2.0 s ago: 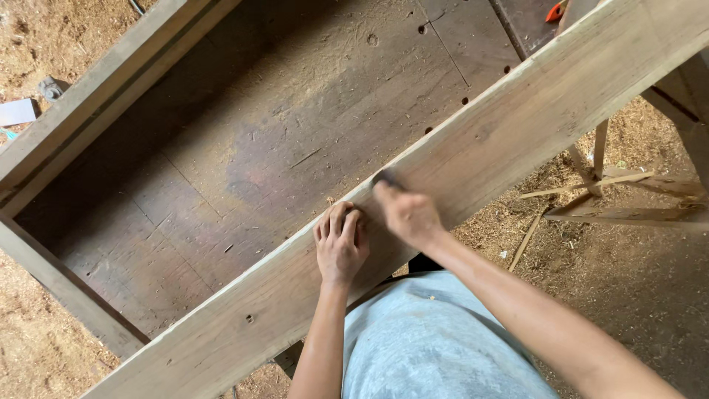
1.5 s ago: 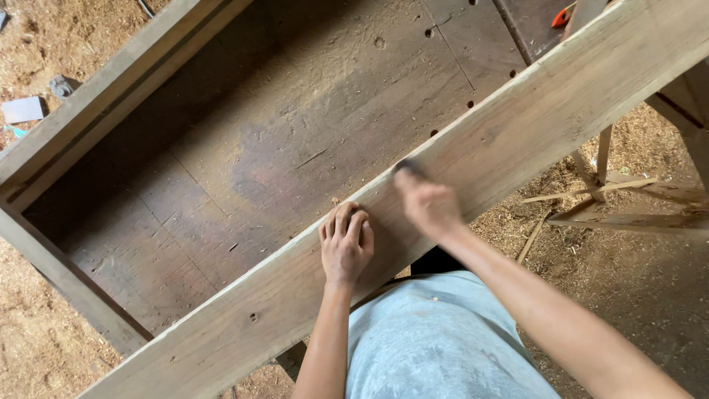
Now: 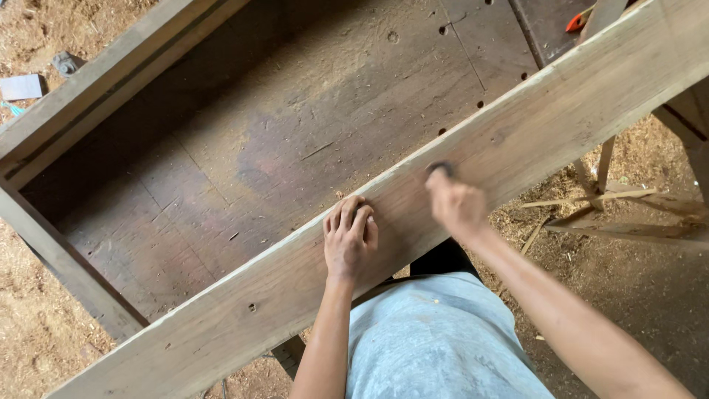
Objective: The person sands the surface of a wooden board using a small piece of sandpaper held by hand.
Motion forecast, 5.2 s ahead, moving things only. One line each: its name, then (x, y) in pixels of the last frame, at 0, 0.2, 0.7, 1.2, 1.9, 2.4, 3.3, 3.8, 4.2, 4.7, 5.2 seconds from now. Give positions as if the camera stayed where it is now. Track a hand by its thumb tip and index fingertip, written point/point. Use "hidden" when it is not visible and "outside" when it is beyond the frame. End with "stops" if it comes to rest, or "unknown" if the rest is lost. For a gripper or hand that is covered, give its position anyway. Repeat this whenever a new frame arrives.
small dark folded sandpaper: (439, 171) (398, 201) (424, 184) (463, 179) (386, 194) (389, 170) (361, 179) (334, 233) (332, 237) (370, 212) (427, 176)
left hand: (369, 219)/(369, 211) (368, 218)/(367, 209) (368, 218)/(367, 210) (369, 217)/(368, 207) (340, 234)/(335, 227) (329, 239)/(325, 231) (299, 243)/(292, 235) (302, 244)/(296, 235) (303, 243)/(296, 235) (306, 245)/(300, 235) (309, 244)/(304, 236)
right hand: (421, 189)/(426, 186) (408, 200)/(410, 201) (418, 195)/(426, 206) (438, 201)/(439, 210) (378, 214)/(385, 222) (368, 180)/(374, 181) (350, 194)/(359, 200) (344, 226)/(346, 230) (342, 237)/(343, 242) (374, 220)/(378, 229) (407, 193)/(408, 199)

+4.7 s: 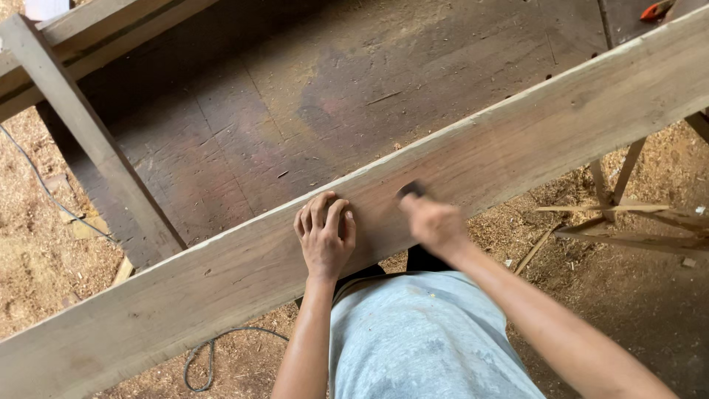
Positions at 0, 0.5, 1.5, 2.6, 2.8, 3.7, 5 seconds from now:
small dark folded sandpaper: (411, 192) (476, 161) (466, 211) (477, 214) (510, 198) (512, 211) (519, 207)
left hand: (346, 214)/(342, 202) (349, 214)/(345, 205) (415, 211)/(415, 198) (463, 211)/(468, 194) (460, 212)/(463, 196) (462, 209)/(462, 195) (457, 213)/(450, 186)
right hand: (415, 200)/(416, 210) (454, 175)/(451, 183) (472, 212)/(469, 217) (486, 205)/(478, 205) (488, 212)/(484, 213) (505, 209)/(495, 209) (533, 186)/(522, 192)

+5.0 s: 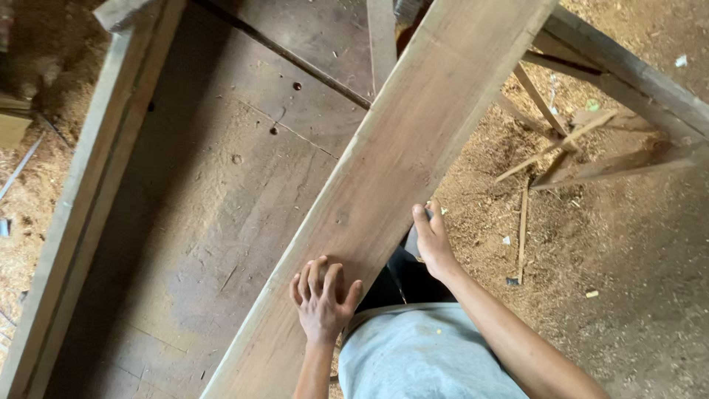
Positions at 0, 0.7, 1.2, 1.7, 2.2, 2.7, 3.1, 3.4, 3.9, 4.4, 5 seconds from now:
small dark folded sandpaper: (417, 235) (417, 229) (429, 211) (427, 191) (436, 186) (455, 156) (444, 155) (446, 141) (423, 162) (392, 208) (382, 195)
left hand: (358, 285)/(336, 267) (389, 261)/(380, 242) (382, 243)/(378, 227) (381, 223)/(377, 209) (389, 210)/(382, 202) (389, 205)/(386, 197) (399, 201)/(390, 189) (405, 205)/(396, 191) (381, 217)/(371, 206) (337, 244)/(325, 235) (302, 276)/(292, 264)
right hand: (416, 210)/(414, 216) (416, 212)/(419, 224) (421, 204)/(423, 210) (422, 190)/(421, 197) (435, 170)/(433, 172) (438, 168)/(439, 177) (424, 177)/(427, 183) (432, 158)/(437, 165) (416, 179)/(425, 179) (395, 211)/(403, 205) (374, 223)/(390, 227)

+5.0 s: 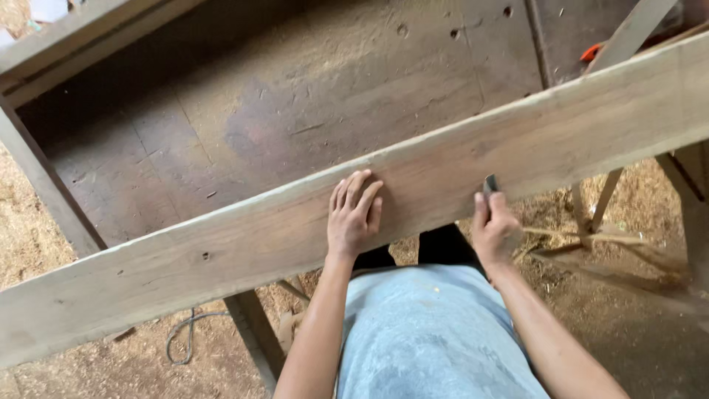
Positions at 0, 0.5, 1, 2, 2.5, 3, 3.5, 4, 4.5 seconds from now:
small dark folded sandpaper: (490, 186) (421, 218) (436, 217) (436, 199) (400, 220) (364, 203) (339, 211) (340, 207) (319, 208)
left hand: (377, 201)/(377, 184) (367, 199)/(369, 181) (365, 197)/(367, 180) (361, 195)/(358, 184) (327, 195)/(322, 187) (281, 197)/(263, 189) (274, 206)/(250, 200) (276, 200)/(250, 195) (268, 203)/(248, 199)
right hand: (463, 203)/(468, 217) (419, 226)/(424, 230) (421, 226)/(426, 236) (429, 207)/(434, 212) (395, 242)/(401, 226) (370, 215)/(354, 202) (347, 215)/(321, 211) (346, 213)/(324, 209) (332, 212)/(312, 211)

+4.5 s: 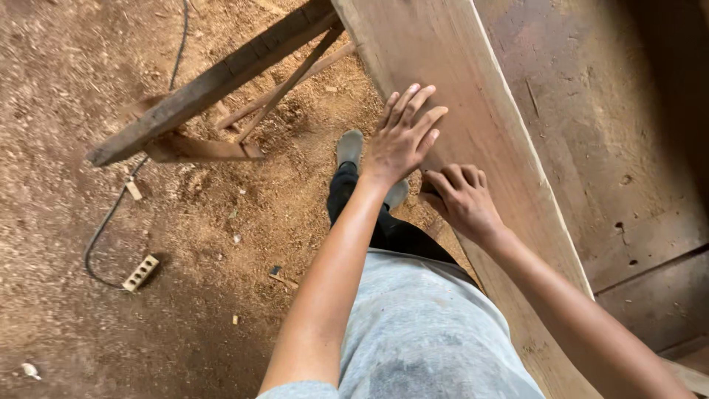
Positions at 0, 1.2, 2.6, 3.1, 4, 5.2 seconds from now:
small dark folded sandpaper: (431, 187) (436, 206) (418, 174) (417, 204) (436, 261) (423, 309)
left hand: (436, 130)/(442, 106) (435, 140)/(445, 128) (425, 104)/(430, 102) (444, 143)/(452, 136) (447, 228)/(465, 224) (437, 255)/(448, 251)
right hand: (426, 201)/(428, 181) (424, 197)/(438, 195) (405, 173)/(423, 174) (408, 197)/(423, 204) (423, 265)/(436, 275) (411, 294)/(408, 293)

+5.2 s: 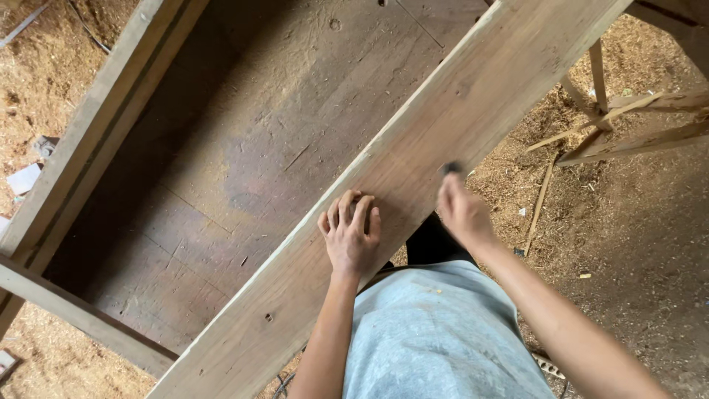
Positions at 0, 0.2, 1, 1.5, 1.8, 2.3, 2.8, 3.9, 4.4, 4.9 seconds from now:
small dark folded sandpaper: (452, 170) (416, 179) (360, 152) (320, 199) (312, 201) (278, 253) (269, 207) (280, 216) (259, 257) (226, 271)
left hand: (375, 212)/(368, 199) (372, 211)/(365, 199) (342, 219)/(330, 205) (311, 232)/(291, 219) (281, 247)/(267, 241) (254, 292)/(245, 287) (252, 293)/(246, 291) (255, 291)/(245, 289) (252, 295)/(240, 293) (217, 322)/(207, 321)
right hand: (434, 195)/(436, 194) (426, 191)/(422, 191) (361, 166)/(366, 165) (331, 209)/(327, 197) (323, 219)/(317, 209) (282, 262)/(274, 254) (267, 236)/(267, 224) (280, 245)/(284, 238) (267, 259)/(262, 250) (249, 293)/(243, 293)

